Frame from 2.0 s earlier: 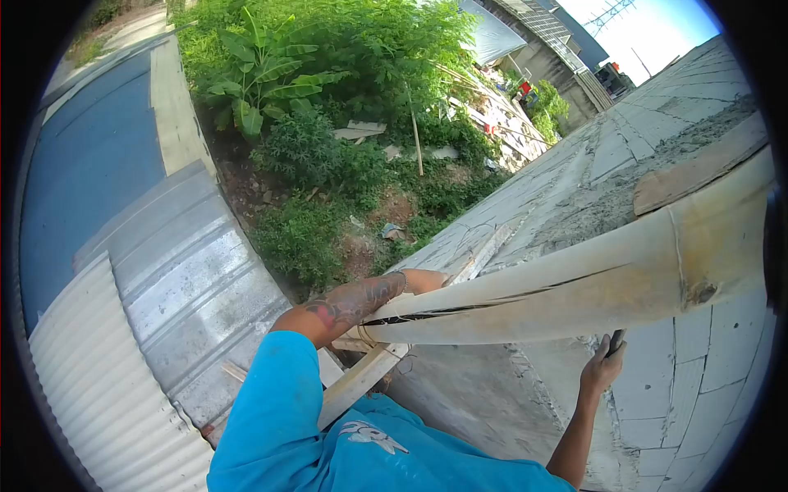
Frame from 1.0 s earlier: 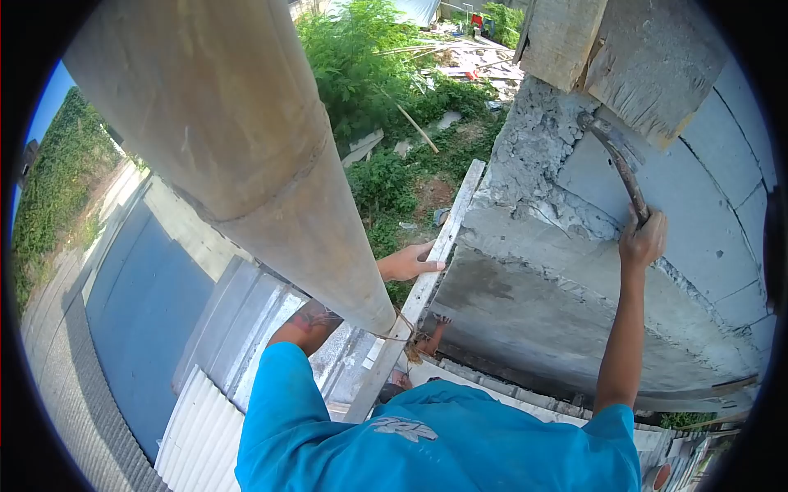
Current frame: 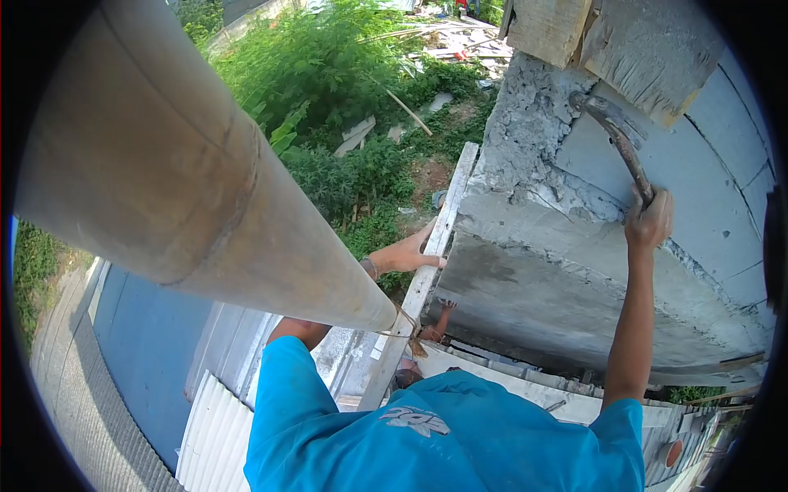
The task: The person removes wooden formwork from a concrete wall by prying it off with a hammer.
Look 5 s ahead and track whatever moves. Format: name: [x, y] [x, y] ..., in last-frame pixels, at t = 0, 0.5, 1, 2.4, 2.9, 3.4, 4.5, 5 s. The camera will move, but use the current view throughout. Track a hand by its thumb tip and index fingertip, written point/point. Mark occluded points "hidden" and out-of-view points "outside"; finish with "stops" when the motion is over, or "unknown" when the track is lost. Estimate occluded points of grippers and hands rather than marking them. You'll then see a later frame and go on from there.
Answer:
claw hammer: [624, 149] [619, 152] [627, 164] [630, 170] [630, 170] [631, 171] [637, 173] [649, 188]
left hand: [445, 265]/[439, 217] [416, 245]/[415, 227] [343, 313]/[356, 298] [357, 324]/[354, 310] [328, 333]/[334, 323] unknown

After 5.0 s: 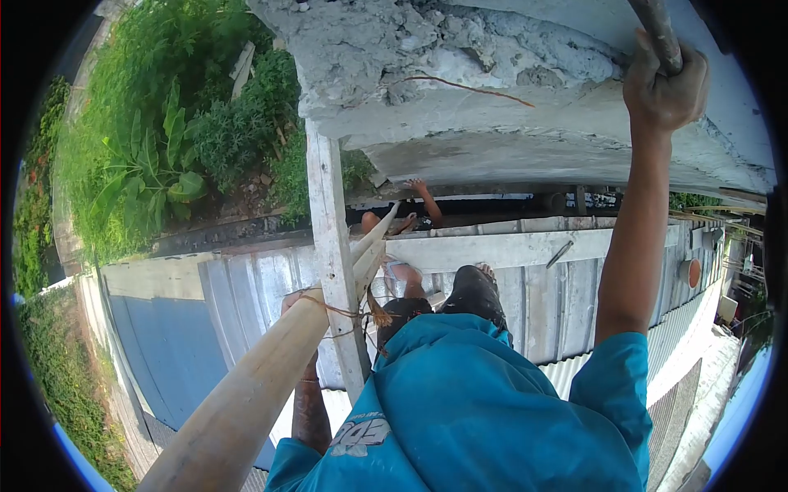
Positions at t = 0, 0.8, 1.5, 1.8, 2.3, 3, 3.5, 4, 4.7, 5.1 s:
claw hammer: [656, 25] outside outside [664, 180] [707, 181] [668, 157] [422, 109] [422, 216] [420, 215] [377, 200]
white wooden beam: [330, 234] [330, 234] [329, 236] [320, 227] [321, 226] [319, 215] [340, 215] [337, 207] [313, 214] [316, 209]
right hand: [634, 27]/[665, 41] [627, 21]/[657, 33] [648, 79]/[660, 81] [645, 223]/[642, 217] [680, 210]/[667, 207] [648, 205]/[636, 206] [495, 229]/[513, 218] [461, 238]/[470, 220] [467, 230]/[468, 208] [417, 207]/[428, 189]

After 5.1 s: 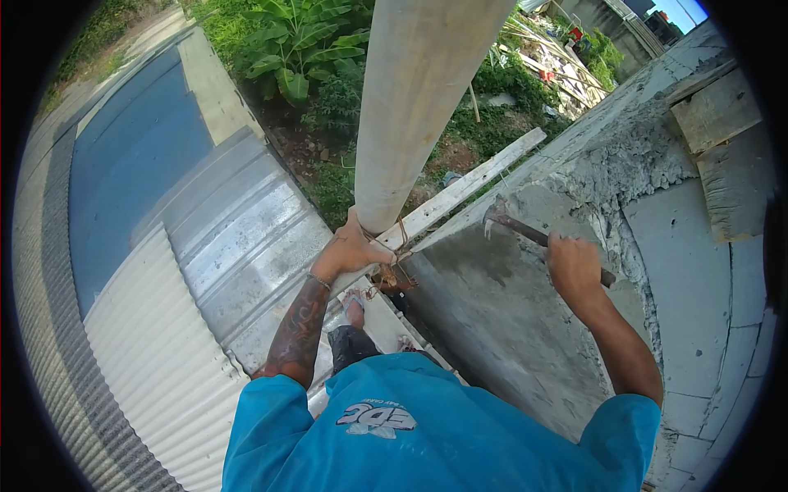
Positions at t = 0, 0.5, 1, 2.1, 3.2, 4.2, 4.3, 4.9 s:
claw hammer: [532, 234] [509, 237] [532, 197] [508, 221] hidden [452, 6] [463, 18] hidden
white wooden beam: [437, 207] [436, 210] [430, 214] [428, 219] [415, 249] [418, 251] stops
left hand: [390, 257]/[364, 207] [390, 257]/[363, 205] [391, 257]/[364, 207] [392, 260]/[363, 208] [404, 271]/[366, 225] [408, 278]/[369, 229] [407, 276]/[369, 226] [413, 280]/[374, 229]
right hand: [544, 253]/[555, 252] [547, 245]/[557, 249] [552, 217]/[568, 219] [533, 230]/[548, 226] [623, 171]/[628, 161] [455, 25]/[470, 27] [465, 45]/[481, 46] [522, 104]/[538, 90]

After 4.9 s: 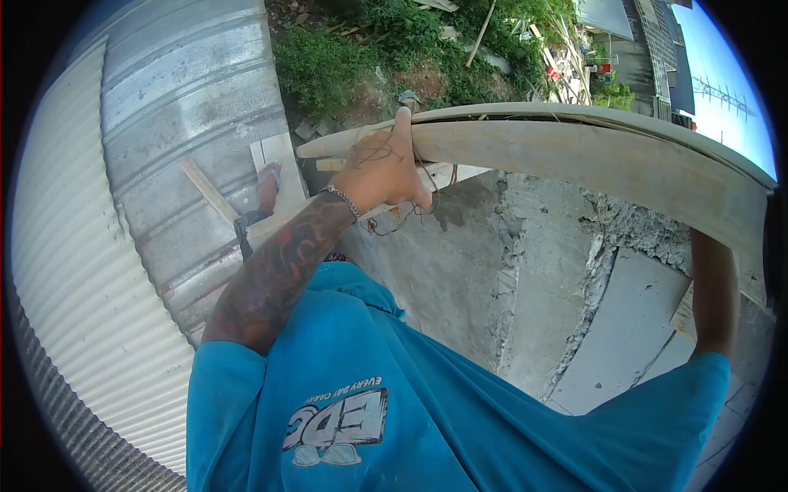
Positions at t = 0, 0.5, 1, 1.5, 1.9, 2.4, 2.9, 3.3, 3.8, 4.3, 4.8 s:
claw hammer: hidden hidden [606, 68] [620, 7] [610, 8] [676, 10] hidden hidden [640, 75] [662, 343] [616, 317]
white wooden beam: [446, 176] [444, 179] [490, 155] [483, 158] [480, 160] [477, 161] [480, 161] [480, 162] [487, 158] [441, 177] [477, 158]
left hand: [421, 201]/[397, 114] [422, 194]/[395, 108] [420, 205]/[403, 119] [414, 203]/[403, 116] [414, 205]/[402, 118] [413, 203]/[403, 118] [413, 204]/[402, 117] [416, 205]/[403, 119] [417, 217]/[401, 120] [416, 219]/[401, 115] [398, 232]/[398, 188]
right hand: [623, 119]/[637, 121] [595, 129]/[607, 122] [631, 116]/[642, 128] [637, 41]/[646, 63] [628, 32]/[646, 55] [664, 18]/[669, 39] [673, 18]/[677, 39] [678, 20]/[687, 45] [649, 133]/[664, 156] [636, 336]/[627, 339] [592, 314]/[593, 318]

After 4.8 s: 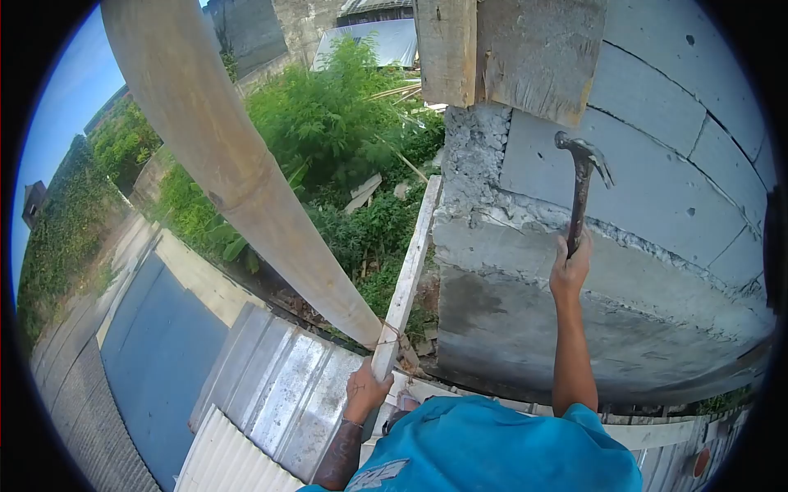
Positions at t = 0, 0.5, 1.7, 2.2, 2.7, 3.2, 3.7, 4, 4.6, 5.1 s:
claw hammer: [580, 197] [560, 179] [553, 186] [542, 184] [536, 192] [537, 193] [536, 203] [535, 200] [530, 193] [528, 191]
left hand: [394, 375]/[377, 359] [392, 376]/[373, 359] [390, 357]/[367, 342] [395, 364]/[369, 344] [396, 358]/[370, 346] [394, 353]/[369, 346] [392, 351]/[366, 343] [393, 350]/[362, 343] [393, 351]/[354, 338] [391, 350]/[352, 338]
right hand: [562, 236]/[571, 231] [543, 213]/[557, 213] [545, 228]/[558, 216] [542, 225]/[557, 213] [540, 228]/[553, 221] [538, 229]/[551, 224] stops

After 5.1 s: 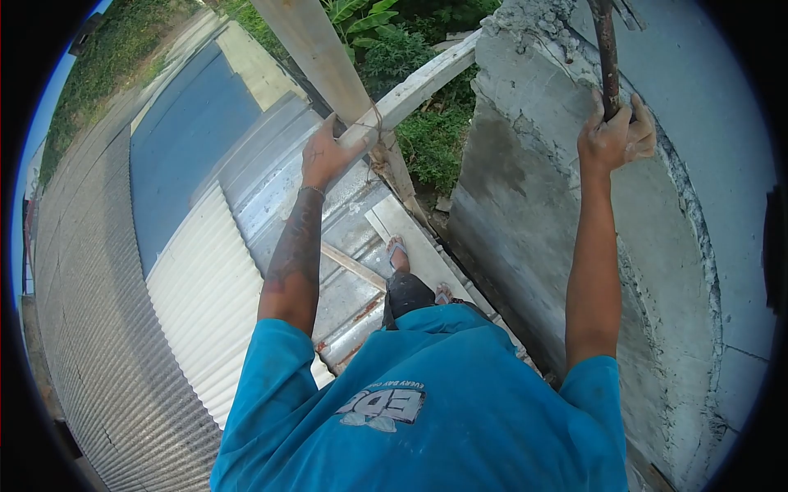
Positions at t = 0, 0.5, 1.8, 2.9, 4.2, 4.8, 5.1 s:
claw hammer: [606, 52] [604, 51] [599, 47] [589, 50] [585, 72] stops
left hand: [366, 141]/[335, 114] [367, 140]/[336, 115] [366, 144]/[334, 118] [372, 148]/[349, 133] stops
right hand: [592, 92]/[611, 105] [592, 94]/[609, 104] [591, 93]/[609, 103] [593, 95]/[611, 104] [588, 109]/[608, 113] [586, 115]/[609, 117] [589, 116]/[610, 118]

